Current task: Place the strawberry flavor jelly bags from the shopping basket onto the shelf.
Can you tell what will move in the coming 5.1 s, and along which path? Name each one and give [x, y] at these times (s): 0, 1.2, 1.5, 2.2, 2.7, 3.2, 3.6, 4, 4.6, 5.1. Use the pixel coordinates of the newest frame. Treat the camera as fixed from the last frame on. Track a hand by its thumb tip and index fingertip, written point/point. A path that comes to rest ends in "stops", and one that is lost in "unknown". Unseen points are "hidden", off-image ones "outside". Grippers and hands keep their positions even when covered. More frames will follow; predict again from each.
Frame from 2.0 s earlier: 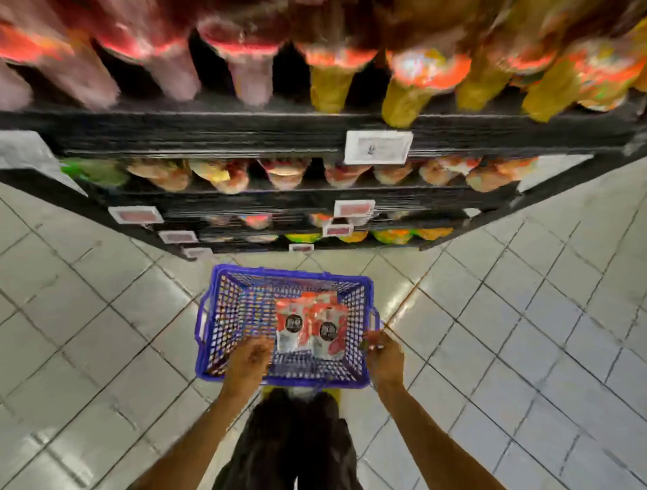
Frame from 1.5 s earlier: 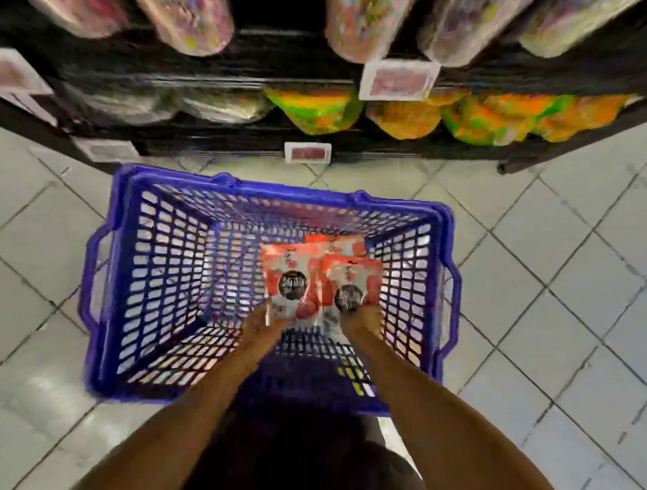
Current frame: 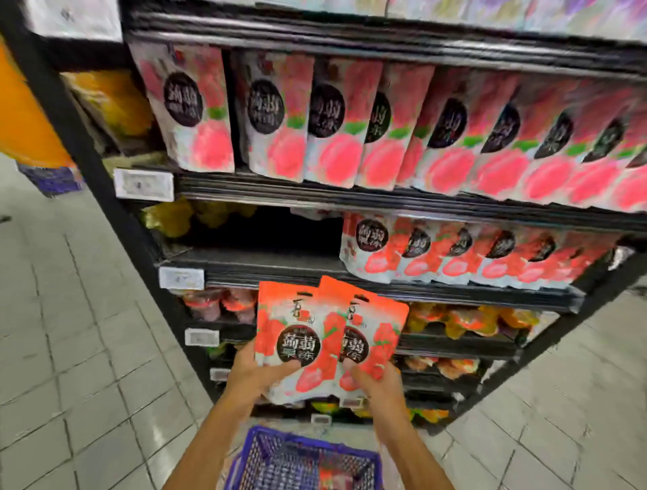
strawberry jelly bag: [361, 338] [332, 246] [332, 249] [338, 243] stops
strawberry jelly bag: [296, 343] [258, 261] [264, 260] [272, 259] [277, 259] [270, 253] [277, 236] [279, 234] [286, 230] [286, 230]
left hand: [301, 371]/[288, 341] [257, 273]/[254, 263] [263, 272]/[260, 261] [274, 270]/[270, 260] [278, 271]/[274, 262] [263, 249]/[266, 244] [271, 256]/[268, 235] [275, 266]/[272, 243] [287, 325]/[291, 310] [308, 479]/[313, 474]
right hand: [346, 362]/[351, 377] [319, 250]/[335, 243] [314, 267]/[334, 251] [320, 262]/[343, 249] [330, 263]/[342, 254] [284, 265]/[294, 252] [297, 245]/[310, 232] [309, 268]/[309, 264] [324, 328]/[326, 328] outside

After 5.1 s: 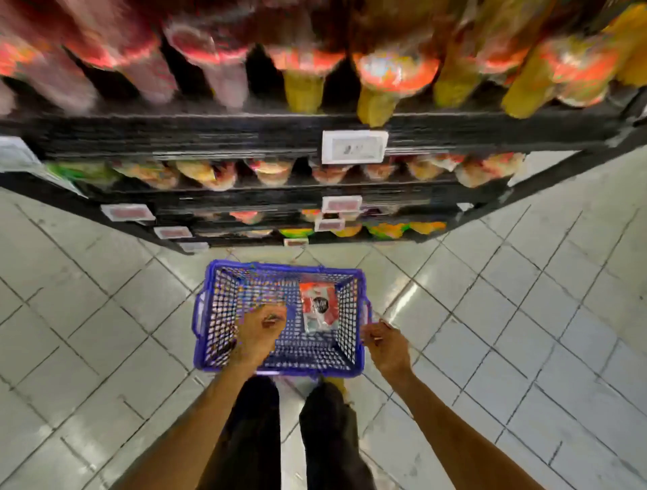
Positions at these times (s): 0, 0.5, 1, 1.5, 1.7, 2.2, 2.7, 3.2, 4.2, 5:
strawberry jelly bag: [319, 306] [318, 306] [313, 315] [315, 280] [258, 205] hidden hidden hidden hidden hidden
left hand: [277, 327]/[282, 321] [301, 333]/[298, 329] [302, 318]/[301, 317] [288, 279]/[281, 281] [198, 193]/[184, 191] unknown
right hand: [365, 336]/[361, 339] [330, 320]/[329, 319] [314, 322]/[320, 318] [323, 309]/[343, 282] [272, 257]/[308, 203] unknown

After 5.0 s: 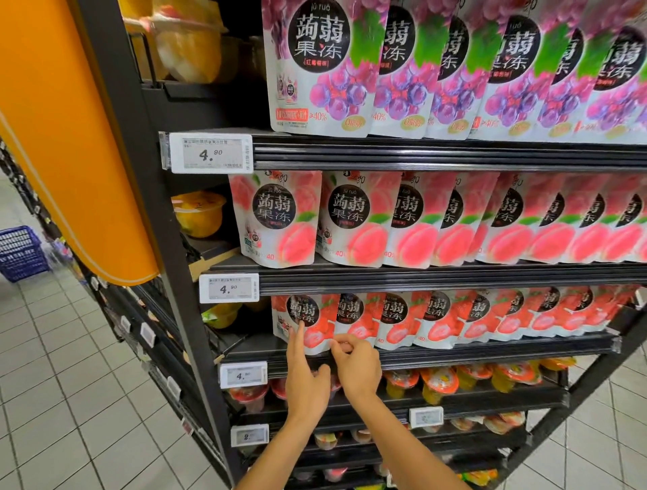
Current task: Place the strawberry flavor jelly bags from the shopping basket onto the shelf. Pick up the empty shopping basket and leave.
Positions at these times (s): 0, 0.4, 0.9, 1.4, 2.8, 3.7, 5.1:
left hand: [322, 368]/[304, 322] [319, 365]/[304, 323] [335, 367]/[312, 326] [332, 371]/[317, 330] outside outside unknown
right hand: [332, 339]/[331, 339] [348, 334]/[348, 336] [385, 332]/[379, 337] [379, 337]/[377, 341] outside outside outside

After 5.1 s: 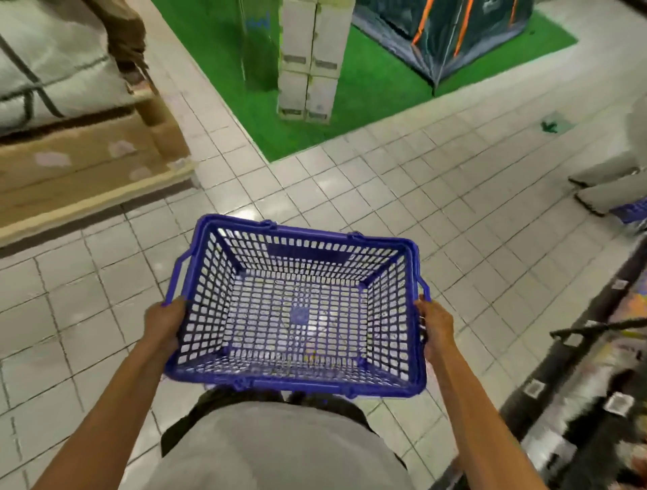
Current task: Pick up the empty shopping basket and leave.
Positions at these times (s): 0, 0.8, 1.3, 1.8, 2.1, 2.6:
purple shopping basket: [300, 308] [288, 115] [276, 54] [253, 64] [254, 92] [256, 120]
left hand: [192, 298]/[187, 307] [210, 127]/[208, 136] [214, 71]/[214, 76] [208, 83]/[206, 89] [215, 105]/[215, 114] [222, 134]/[222, 138]
right hand: [415, 304]/[413, 302] [363, 95]/[362, 97] [333, 38]/[333, 33] [294, 46]/[292, 40] [291, 78]/[289, 74] [289, 106]/[290, 107]

